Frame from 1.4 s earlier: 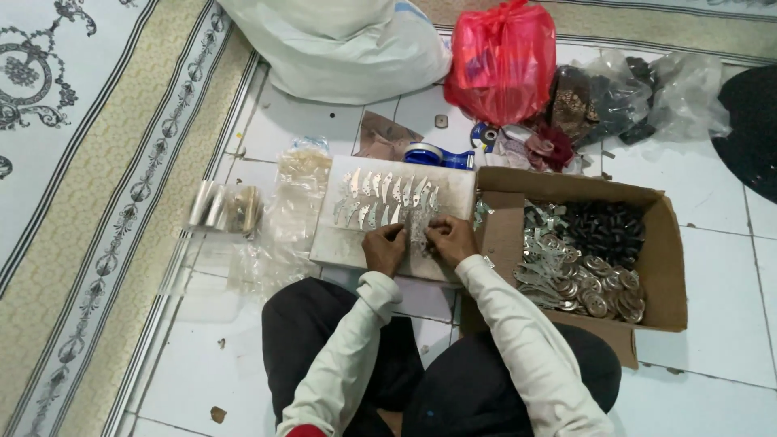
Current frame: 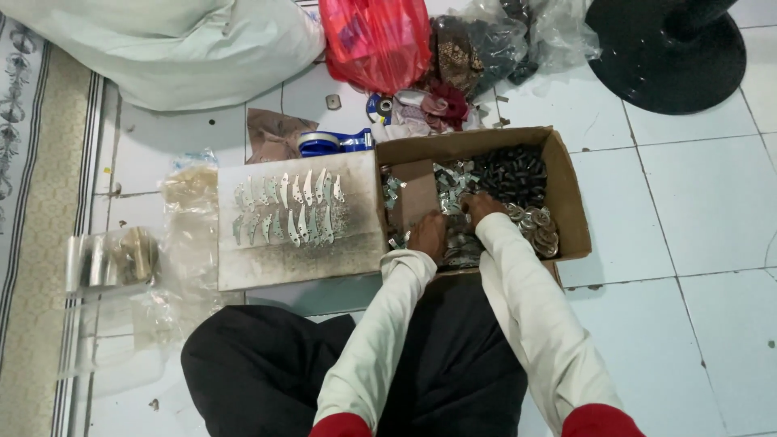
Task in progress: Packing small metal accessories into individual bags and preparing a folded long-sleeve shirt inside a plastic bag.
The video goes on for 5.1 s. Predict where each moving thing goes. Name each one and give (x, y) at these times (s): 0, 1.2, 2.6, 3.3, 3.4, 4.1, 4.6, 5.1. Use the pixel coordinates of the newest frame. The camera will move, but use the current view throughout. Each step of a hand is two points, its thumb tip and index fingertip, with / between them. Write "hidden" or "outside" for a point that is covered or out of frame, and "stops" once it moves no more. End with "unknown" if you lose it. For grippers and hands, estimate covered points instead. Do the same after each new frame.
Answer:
small clear plastic bag: hidden hidden hidden hidden hidden (216, 232) (202, 229) (198, 217)
left hand: (438, 221)/(438, 218) (446, 211)/(448, 208) (329, 247)/(325, 249) (305, 261)/(307, 265) (285, 258)/(291, 257) (223, 257)/(210, 250) stops
right hand: (469, 225)/(465, 210) (472, 204)/(471, 203) (374, 223)/(377, 215) (355, 216)/(362, 210) (301, 227)/(305, 218) (219, 205)/(207, 192) (180, 199)/(178, 198) (166, 177)/(165, 174)

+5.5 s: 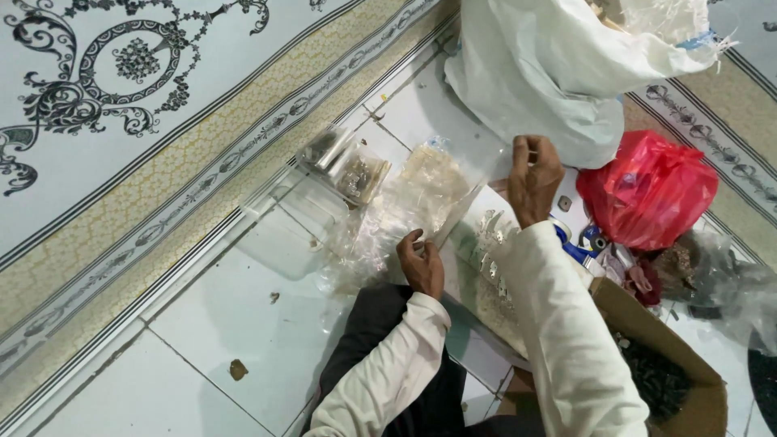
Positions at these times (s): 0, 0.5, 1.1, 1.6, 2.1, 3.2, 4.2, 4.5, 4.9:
small clear plastic bag: (465, 194) (499, 247) (527, 307) (512, 340) (511, 343) (508, 316) (492, 263) (488, 260) (499, 267)
curved silver metal plate: (557, 281) (557, 281) (557, 281) (557, 281) (557, 281) (557, 281) (543, 269) (539, 265) (548, 273)
left hand: (429, 244)/(420, 234) (408, 224)/(445, 217) (510, 317)/(499, 305) (516, 345)/(507, 336) (492, 328)/(497, 319) (486, 323)/(496, 300) (479, 257)/(480, 251) (475, 253)/(477, 248) (485, 256)/(486, 250)
right hand: (521, 138)/(519, 141) (570, 245)/(575, 234) (570, 299)/(569, 292) (505, 345)/(501, 342) (531, 340)/(526, 338) (513, 339)/(528, 313) (534, 273)/(540, 271) (537, 274)/(539, 272) (551, 285)/(550, 272)

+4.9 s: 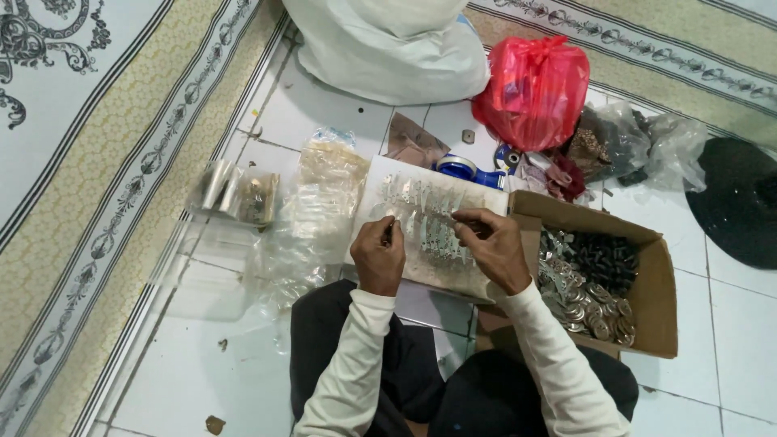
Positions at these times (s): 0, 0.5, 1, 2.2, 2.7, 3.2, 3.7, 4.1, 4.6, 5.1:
curved silver metal plate: (462, 207) (462, 206) (462, 205) (465, 199) (446, 216) (411, 225) hidden hidden hidden hidden
curved silver metal plate: hidden hidden hidden hidden hidden hidden hidden (448, 201) (451, 189) (425, 238)
right hand: (457, 226)/(452, 214) (468, 201)/(468, 192) (452, 204)/(466, 201) (465, 210)/(470, 206) (462, 218)/(451, 209) (412, 234)/(411, 221) (429, 202)/(451, 199) (447, 201)/(451, 196) (453, 198)/(461, 198) (441, 240)/(436, 237)

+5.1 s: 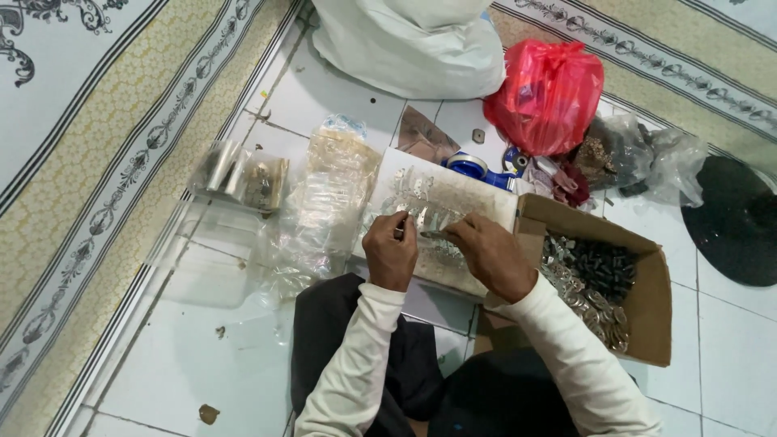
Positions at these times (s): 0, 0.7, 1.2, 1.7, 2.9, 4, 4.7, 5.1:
curved silver metal plate: hidden hidden hidden (400, 178) (419, 178) (416, 222) hidden hidden
left hand: (408, 218)/(406, 213) (401, 212)/(399, 208) (399, 212)/(395, 206) (400, 213)/(398, 208) (396, 215)/(394, 208) (402, 215)/(400, 210) (395, 180)/(398, 170) (396, 190)/(399, 181)
right hand: (452, 235)/(447, 232) (433, 186)/(444, 182) (435, 185)/(443, 189) (460, 197)/(451, 188) (416, 184)/(425, 183) (416, 228)/(417, 217) (440, 215)/(441, 214) (467, 205)/(469, 203)

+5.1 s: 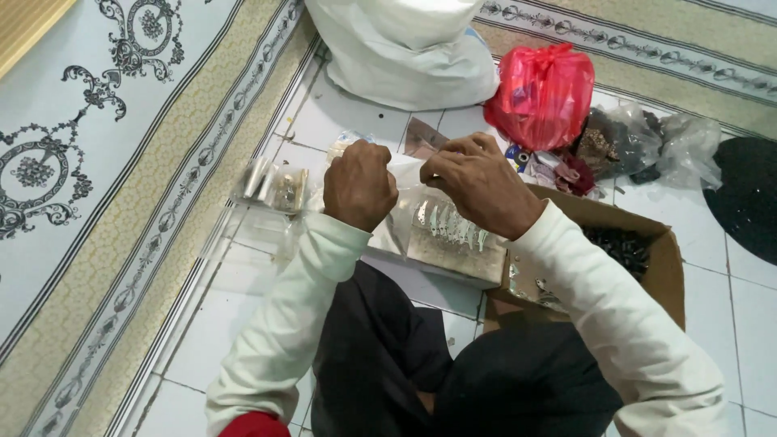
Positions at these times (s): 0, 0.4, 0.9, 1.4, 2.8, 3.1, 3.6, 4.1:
small clear plastic bag: (404, 192) (417, 215) (425, 218) (427, 223) (433, 215) (431, 215) (429, 213) (424, 215)
curved silver metal plate: hidden hidden hidden hidden (477, 229) (479, 233) (488, 213) (429, 210)
left hand: (377, 175)/(380, 168) (399, 198)/(398, 189) (403, 209)/(403, 198) (405, 206)/(402, 203) (417, 205)/(412, 203) (413, 205)/(409, 202) (413, 204)/(408, 202) (415, 200)/(415, 199)
right hand: (430, 180)/(432, 178) (434, 220)/(429, 200) (440, 214)/(443, 211) (444, 212)/(442, 215) (469, 230)/(481, 227) (472, 236)/(484, 234) (485, 220)/(490, 217) (433, 204)/(434, 206)

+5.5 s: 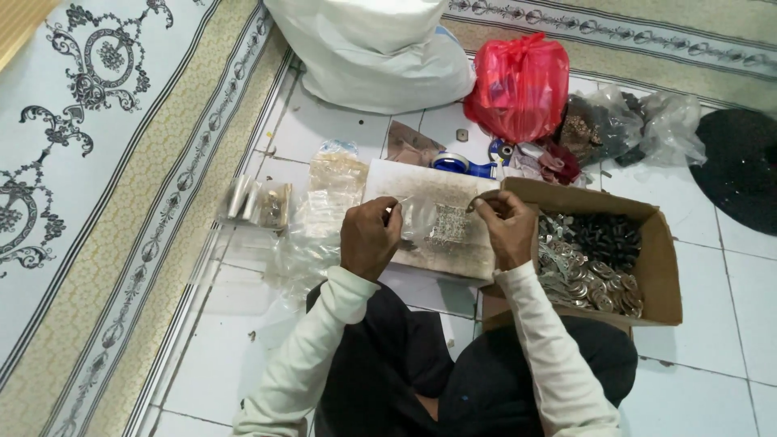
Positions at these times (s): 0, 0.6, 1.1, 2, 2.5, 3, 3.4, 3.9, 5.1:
curved silver metal plate: (475, 203) (460, 187) hidden hidden hidden hidden hidden hidden hidden
curved silver metal plate: hidden hidden hidden hidden (440, 229) (434, 232) (479, 187) (461, 178) hidden
left hand: (398, 209)/(401, 208) (393, 205)/(395, 206) (390, 206)/(393, 204) (394, 208)/(397, 206) (391, 205)/(395, 204) (395, 207)/(397, 207) (397, 206)/(400, 206) (385, 203)/(389, 203) (382, 207)/(387, 206)
right hand: (476, 203)/(482, 197) (458, 189)/(458, 182) (434, 226)/(438, 220) (441, 227)/(444, 220) (440, 242)/(438, 224) (442, 243)/(440, 236) (485, 192)/(482, 185) (462, 181)/(457, 174) (453, 197)/(459, 185)

